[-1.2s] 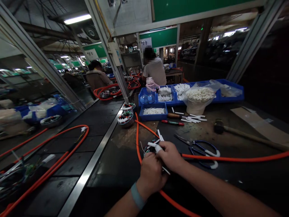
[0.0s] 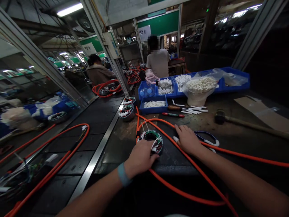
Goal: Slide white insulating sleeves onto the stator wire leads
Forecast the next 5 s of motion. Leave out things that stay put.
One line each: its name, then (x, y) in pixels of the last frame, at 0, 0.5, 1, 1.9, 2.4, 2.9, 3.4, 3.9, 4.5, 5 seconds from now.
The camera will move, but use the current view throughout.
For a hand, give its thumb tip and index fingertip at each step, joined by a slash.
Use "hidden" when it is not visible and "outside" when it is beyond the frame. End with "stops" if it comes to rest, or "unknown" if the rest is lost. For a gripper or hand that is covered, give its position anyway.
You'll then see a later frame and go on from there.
round wired stator: (151, 143) (152, 146) (153, 145) (152, 146) (151, 147) (150, 148) (148, 148) (153, 150) stops
orange power cable: (217, 149) (208, 126) stops
left hand: (156, 158)/(155, 148) (154, 163)/(153, 154) (158, 147)/(154, 152) (151, 155)/(156, 155) (149, 162)/(154, 156) (155, 161)/(151, 158) (126, 158)/(139, 145) (161, 166)/(159, 153) (159, 161)/(159, 154) (161, 159)/(160, 156)
right hand: (176, 137)/(175, 126) (167, 159)/(159, 137) (161, 159)/(154, 144) (160, 151)/(156, 148) (170, 159)/(157, 150) (164, 163)/(155, 157) (165, 164)/(156, 154) (169, 163)/(163, 148) (168, 152)/(163, 153) (164, 156)/(166, 154)

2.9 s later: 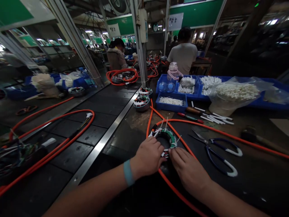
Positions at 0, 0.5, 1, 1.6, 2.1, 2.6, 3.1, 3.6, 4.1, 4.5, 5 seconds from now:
round wired stator: (163, 143) (163, 143) (167, 147) (169, 146) stops
left hand: (167, 158)/(163, 153) (139, 147)/(156, 138) (175, 166)/(174, 152) (173, 160)/(174, 153) (174, 158)/(173, 155) (174, 157)/(175, 154) (169, 160)/(171, 145) (172, 162)/(174, 148) (176, 165)/(171, 150) (175, 162)/(168, 157) (170, 158)/(172, 143)
right hand: (176, 163)/(167, 154) (177, 164)/(169, 152) (181, 165)/(177, 148) (182, 154)/(177, 152) (179, 156)/(181, 155) (178, 150)/(177, 150) (186, 164)/(180, 159) (181, 153)/(175, 150) (181, 156)/(175, 156) (180, 156)/(174, 155) (181, 149)/(178, 147)

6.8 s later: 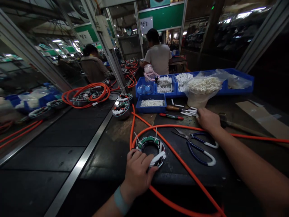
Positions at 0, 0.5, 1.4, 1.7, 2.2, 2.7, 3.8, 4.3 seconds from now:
white insulating sleeve: (194, 109) (172, 155) (154, 176) (159, 172) (160, 168) hidden hidden hidden
left hand: (156, 165)/(156, 159) (161, 172)/(153, 161) (158, 169)/(154, 158) (158, 173)/(154, 157) (161, 173)/(158, 157) (152, 167)/(151, 169) (154, 165)/(160, 155) (154, 165)/(161, 155)
right hand: (198, 117)/(198, 115) (182, 156)/(177, 155) (165, 194)/(152, 186) (177, 186)/(162, 174) (169, 170)/(160, 157) (161, 162)/(156, 164) (169, 156)/(160, 148) (207, 92)/(206, 89)

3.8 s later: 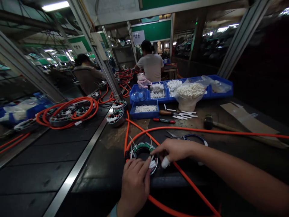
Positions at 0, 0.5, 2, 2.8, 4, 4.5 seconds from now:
white cable tie: hidden hidden (161, 186) (154, 168) (158, 163) hidden
left hand: (147, 168)/(153, 157) (147, 168)/(154, 157) (150, 169)/(153, 157) (149, 170)/(157, 163) (153, 172)/(146, 171) (146, 174)/(146, 168)
right hand: (161, 158)/(153, 151) (193, 96)/(193, 94) (182, 215)/outside (154, 175)/(159, 170) (150, 160)/(152, 162) (155, 144)/(153, 142)

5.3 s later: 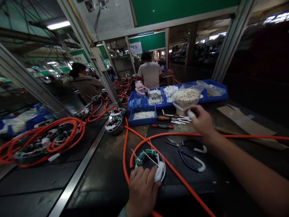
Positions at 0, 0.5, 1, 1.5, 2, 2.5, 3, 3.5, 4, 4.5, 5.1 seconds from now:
white cable tie: hidden (176, 203) (170, 193) (164, 183) (159, 162) hidden hidden hidden hidden hidden hidden
white cable tie: hidden hidden hidden hidden hidden hidden hidden hidden hidden (176, 185) outside
left hand: (158, 179)/(159, 169) (156, 183)/(155, 166) (157, 182)/(154, 162) (157, 181)/(162, 175) (156, 183)/(160, 172) (163, 186)/(154, 180) (155, 189)/(156, 176) (157, 177)/(153, 180) (154, 180)/(161, 170) (153, 180)/(161, 172) (154, 182)/(160, 167)
right hand: (190, 115)/(187, 112) outside outside (166, 191)/(168, 182) (162, 186)/(165, 187) (157, 171)/(158, 169) (151, 165)/(156, 168) (169, 132)/(165, 131) (189, 99)/(186, 99) outside outside

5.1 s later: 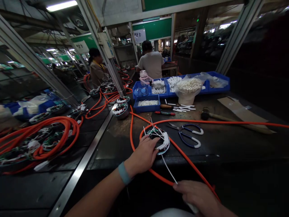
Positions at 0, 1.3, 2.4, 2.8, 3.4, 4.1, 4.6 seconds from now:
round wired stator: (158, 142) (157, 141) (157, 144) (153, 143) (154, 144) (151, 146) (151, 146)
blue-handled pliers: (187, 132) (187, 132) (187, 132) (187, 132) (187, 132) (187, 135) (191, 157)
white cable tie: (169, 170) (161, 159) (161, 157) (156, 140) hidden hidden hidden
left hand: (157, 151)/(162, 141) (156, 150)/(158, 133) (158, 152)/(158, 150) (157, 152)/(156, 152) (165, 158)/(160, 152) (147, 158)/(149, 148) (155, 142)/(154, 144)
right hand: (193, 212)/(181, 202) (169, 170)/(161, 167) (161, 159)/(165, 163) (162, 148)/(161, 151) (157, 143)/(158, 146) (194, 138)/(185, 127) (190, 149)/(180, 150)

